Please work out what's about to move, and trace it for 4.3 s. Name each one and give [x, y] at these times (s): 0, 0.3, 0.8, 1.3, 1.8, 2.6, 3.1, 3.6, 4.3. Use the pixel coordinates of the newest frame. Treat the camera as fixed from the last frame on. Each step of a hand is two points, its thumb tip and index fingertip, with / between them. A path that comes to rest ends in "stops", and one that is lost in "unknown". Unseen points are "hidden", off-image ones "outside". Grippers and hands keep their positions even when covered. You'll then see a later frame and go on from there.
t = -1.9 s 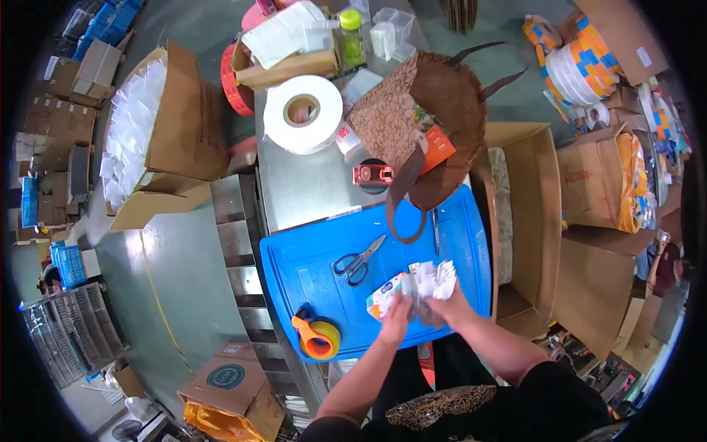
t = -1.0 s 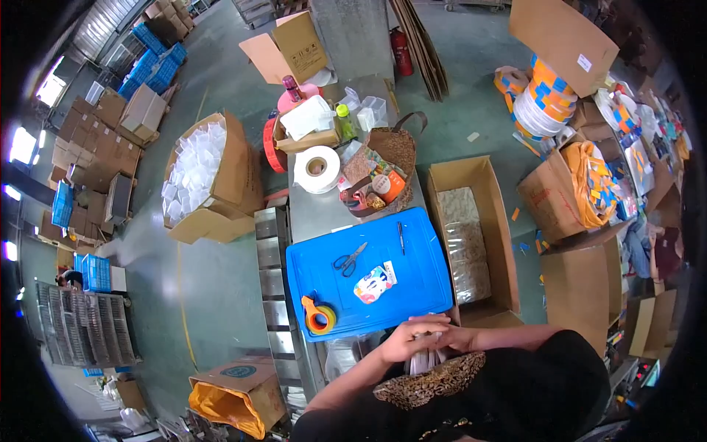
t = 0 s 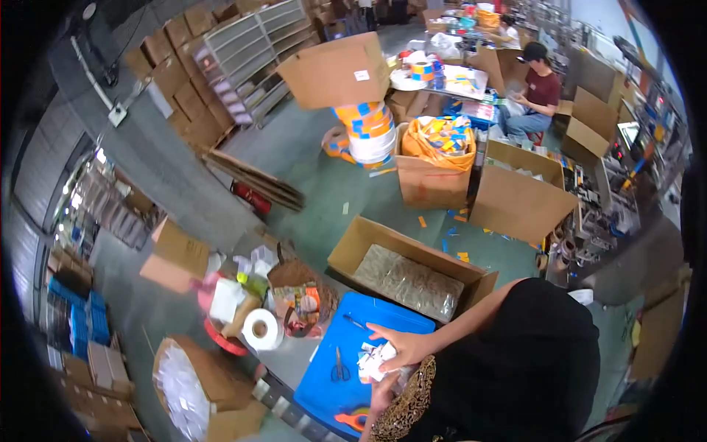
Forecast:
stack of white paper packets: [380, 361] [388, 352] [398, 348] [403, 346] [406, 346] [400, 346] [395, 351] [397, 354] [403, 354]
left hand: [399, 374]/[396, 357] [405, 362]/[404, 348] [403, 359]/[400, 342] [420, 360]/[413, 337] [419, 355]/[410, 335] [416, 352]/[407, 335] [402, 358]/[405, 343] stops
right hand: [385, 368]/[373, 328] [389, 349]/[380, 324] [398, 341]/[389, 306] [404, 334]/[392, 307] [407, 342]/[392, 325] [401, 349]/[390, 330] [393, 351]/[393, 338] [397, 347]/[397, 341] [403, 343]/[394, 331]

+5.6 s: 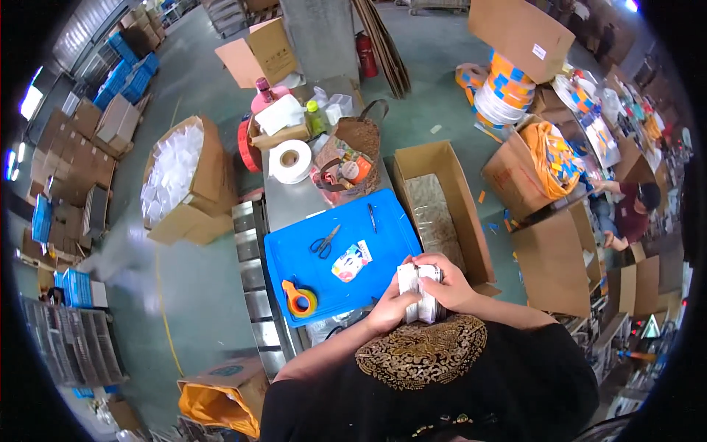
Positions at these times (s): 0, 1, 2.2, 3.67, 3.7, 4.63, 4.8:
stack of white paper packets: [420, 292] [403, 277] [407, 267] [394, 294] [396, 297] [394, 314] [391, 312]
left hand: [420, 295]/[418, 265] [415, 297]/[417, 275] [419, 295]/[429, 268] [399, 318]/[410, 291] [402, 321]/[414, 293] [396, 328]/[412, 301] [397, 325]/[410, 294]
right hand: [425, 282]/[420, 263] [402, 278]/[399, 254] [412, 261]/[411, 242] [393, 296]/[389, 271] [396, 299]/[391, 274] [396, 312]/[380, 288] [386, 306]/[372, 285]

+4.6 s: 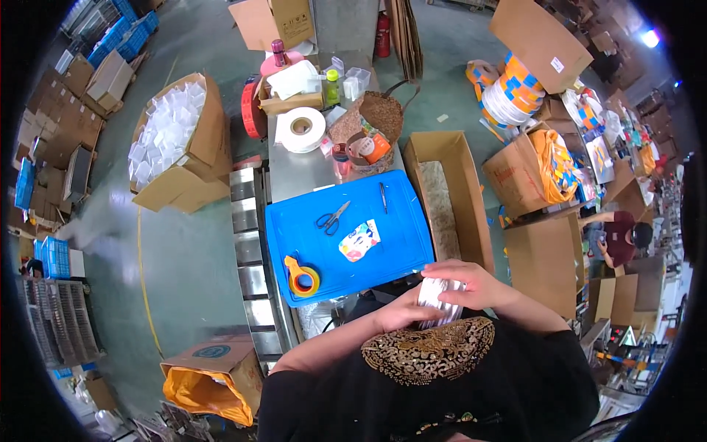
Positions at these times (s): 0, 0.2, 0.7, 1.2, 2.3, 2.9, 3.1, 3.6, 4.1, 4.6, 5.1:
stack of white paper packets: [440, 301] [440, 299] [409, 275] [394, 275] [429, 330] [408, 404] [418, 413] [437, 416] [444, 412] [439, 419] [446, 425]
left hand: [441, 315]/[452, 287] [446, 312]/[454, 280] [422, 284]/[430, 262] [409, 287]/[408, 263] [445, 331]/[426, 314] [430, 402]/[401, 385] [439, 413]/[411, 396] [456, 415]/[430, 400] [463, 410]/[437, 396] [460, 416]/[430, 401] unknown
right hand: [444, 298]/[430, 273] [438, 293]/[425, 270] [385, 253]/[381, 242] [400, 267]/[395, 232] [431, 324]/[404, 305] [419, 406]/[384, 398] [425, 415]/[395, 408] [443, 420]/[420, 413] [451, 414]/[427, 406] [458, 415]/[434, 407] [459, 417]/[442, 414]

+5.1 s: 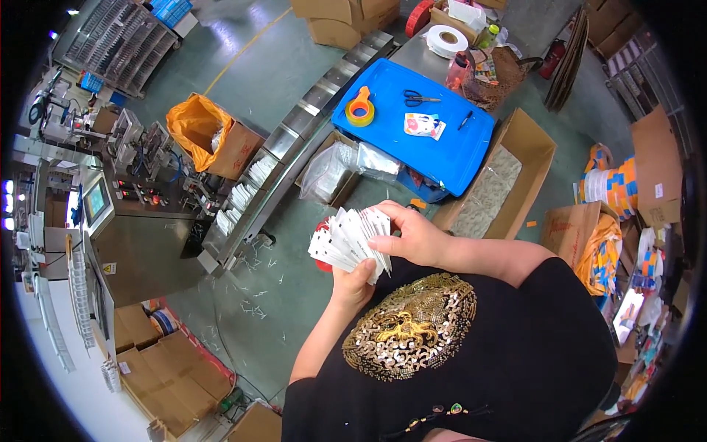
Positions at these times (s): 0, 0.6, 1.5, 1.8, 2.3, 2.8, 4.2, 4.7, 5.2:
stack of white paper packets: [352, 241] [338, 244] [331, 221] [336, 215] [348, 217] [346, 226] [349, 235] [336, 233] [332, 230]
right hand: [375, 241]/[364, 222] [355, 242]/[347, 223] [352, 215]/[341, 200] [357, 204]/[349, 191] [370, 213]/[361, 187] [373, 224]/[363, 188] [362, 244]/[351, 200] [354, 241]/[344, 194] [348, 235]/[339, 189]

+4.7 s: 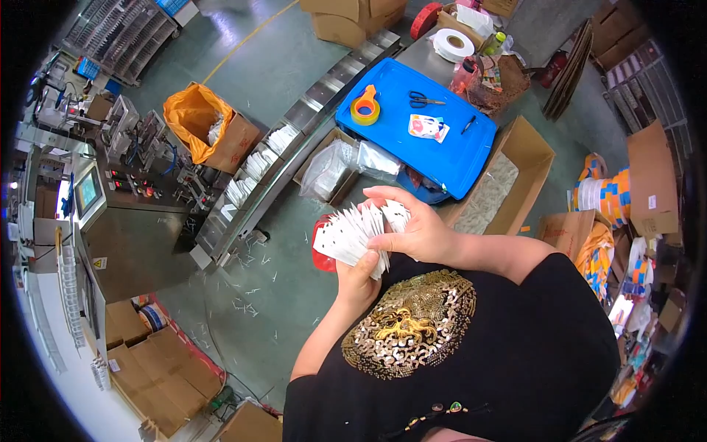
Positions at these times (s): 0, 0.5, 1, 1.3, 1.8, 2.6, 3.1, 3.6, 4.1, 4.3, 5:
left hand: [374, 254]/[363, 214] [366, 249]/[360, 211] [363, 246]/[360, 217] [363, 245]/[362, 222] [370, 252]/[369, 221] [371, 250]/[365, 217] [367, 250]/[362, 216] [370, 255]/[373, 221] [362, 252]/[368, 219] [361, 249]/[366, 221] [375, 249]/[374, 226]
right hand: [377, 244]/[368, 194] [371, 237]/[363, 189] [367, 242]/[358, 194] [370, 234]/[362, 196] [370, 239]/[355, 194] [367, 241]/[353, 204] [370, 238]/[351, 202] [375, 235]/[361, 201] [380, 232]/[365, 194] [380, 231]/[365, 194] [402, 222]/[399, 208]

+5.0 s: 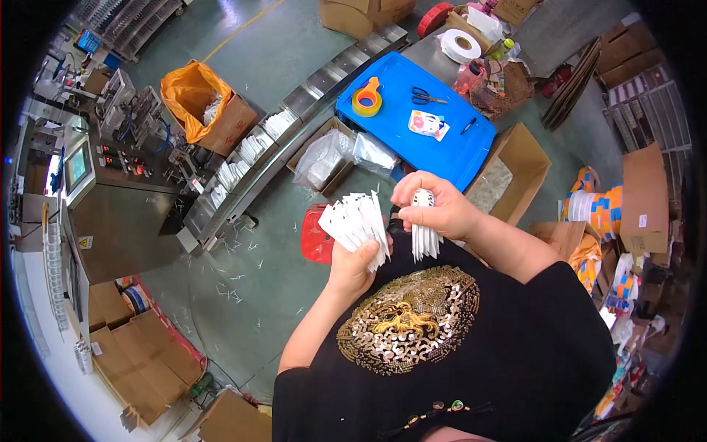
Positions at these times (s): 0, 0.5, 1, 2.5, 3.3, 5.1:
left hand: [377, 242]/[375, 218] [380, 251]/[378, 219] [388, 270]/[378, 216] [359, 241]/[355, 210] [364, 254]/[370, 220] [375, 243]/[377, 218]
right hand: [407, 216]/[405, 202] [410, 230]/[402, 199] [388, 254]/[363, 202] [382, 212]/[369, 184] [377, 235]/[361, 199] [397, 243]/[366, 201]

